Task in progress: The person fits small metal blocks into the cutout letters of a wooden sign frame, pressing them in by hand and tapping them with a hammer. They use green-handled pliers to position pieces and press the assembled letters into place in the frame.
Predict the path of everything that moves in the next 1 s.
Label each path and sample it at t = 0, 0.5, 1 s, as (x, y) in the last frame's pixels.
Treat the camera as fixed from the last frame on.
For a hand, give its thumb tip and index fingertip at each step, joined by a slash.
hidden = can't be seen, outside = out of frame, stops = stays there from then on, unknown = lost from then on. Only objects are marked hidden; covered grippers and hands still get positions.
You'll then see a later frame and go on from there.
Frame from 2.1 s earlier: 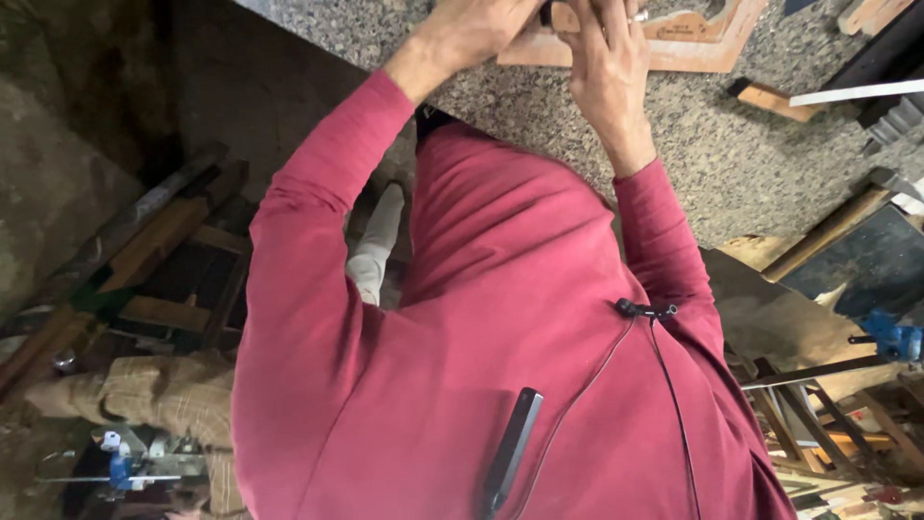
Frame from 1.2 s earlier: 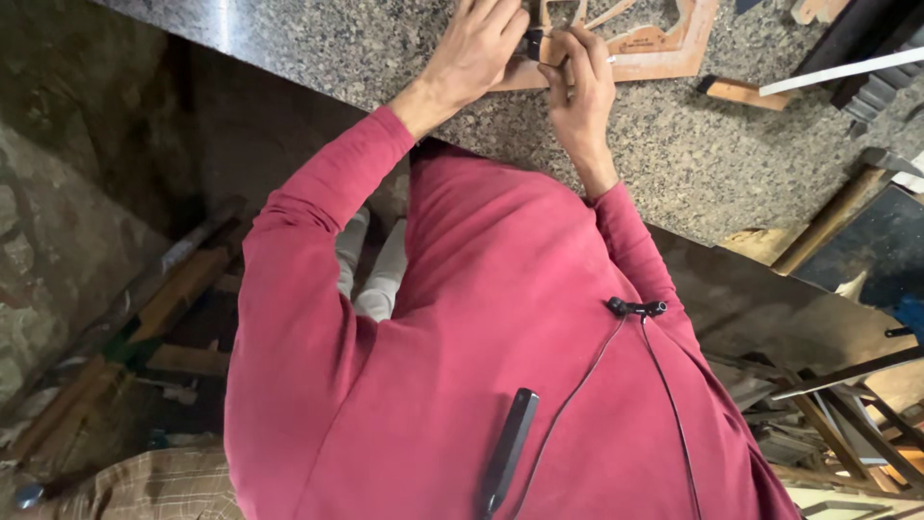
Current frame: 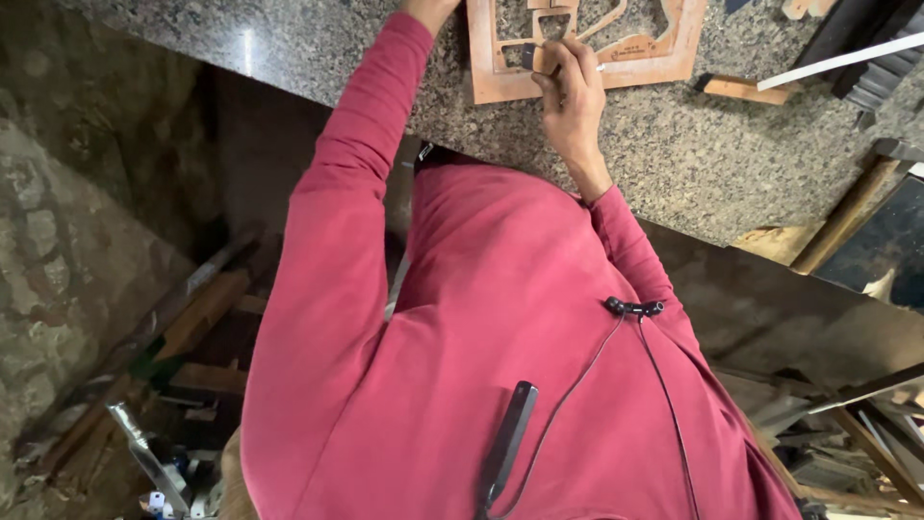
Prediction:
wooden cutout sign frame: (580, 32) (585, 61) (583, 69)
small wooden block: (544, 59) (520, 62) (514, 70)
right hand: (540, 74)/(553, 46) (541, 76)/(527, 42) (542, 93)/(530, 58)

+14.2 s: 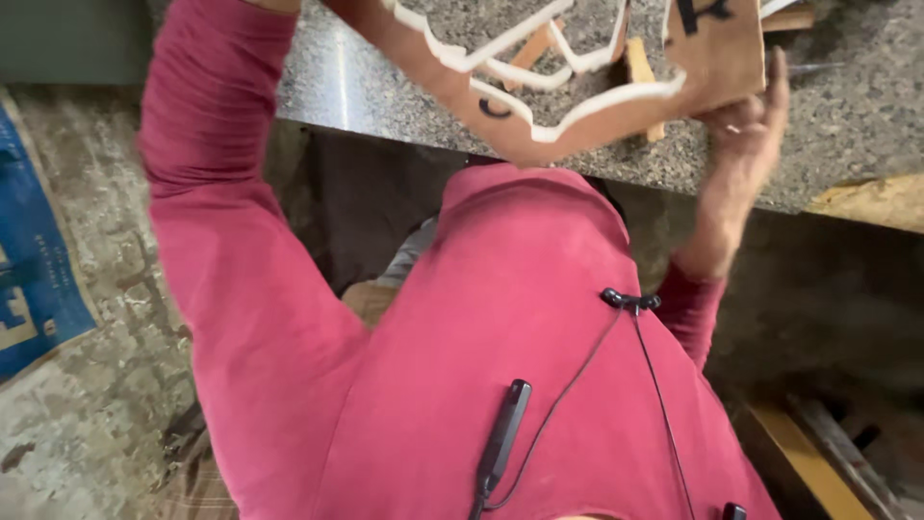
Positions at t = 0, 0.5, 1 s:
right hand: (751, 148)/(773, 81) (785, 86)/(796, 53) (674, 97)/(684, 95)

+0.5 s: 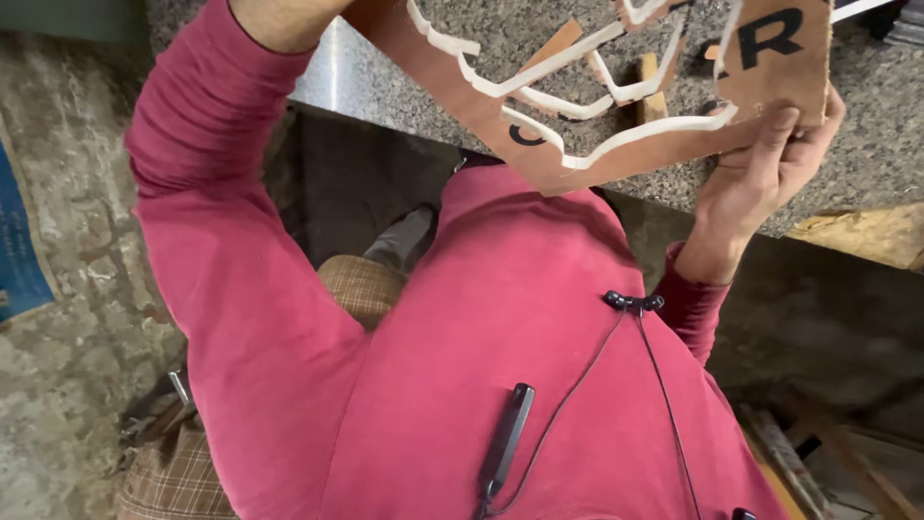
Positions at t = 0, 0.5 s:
wooden cutout sign frame: (606, 72) (584, 74)
left hand: (557, 69)/(569, 11) (506, 91)/(511, 36)
right hand: (792, 117)/(803, 87) (681, 116)/(691, 115)

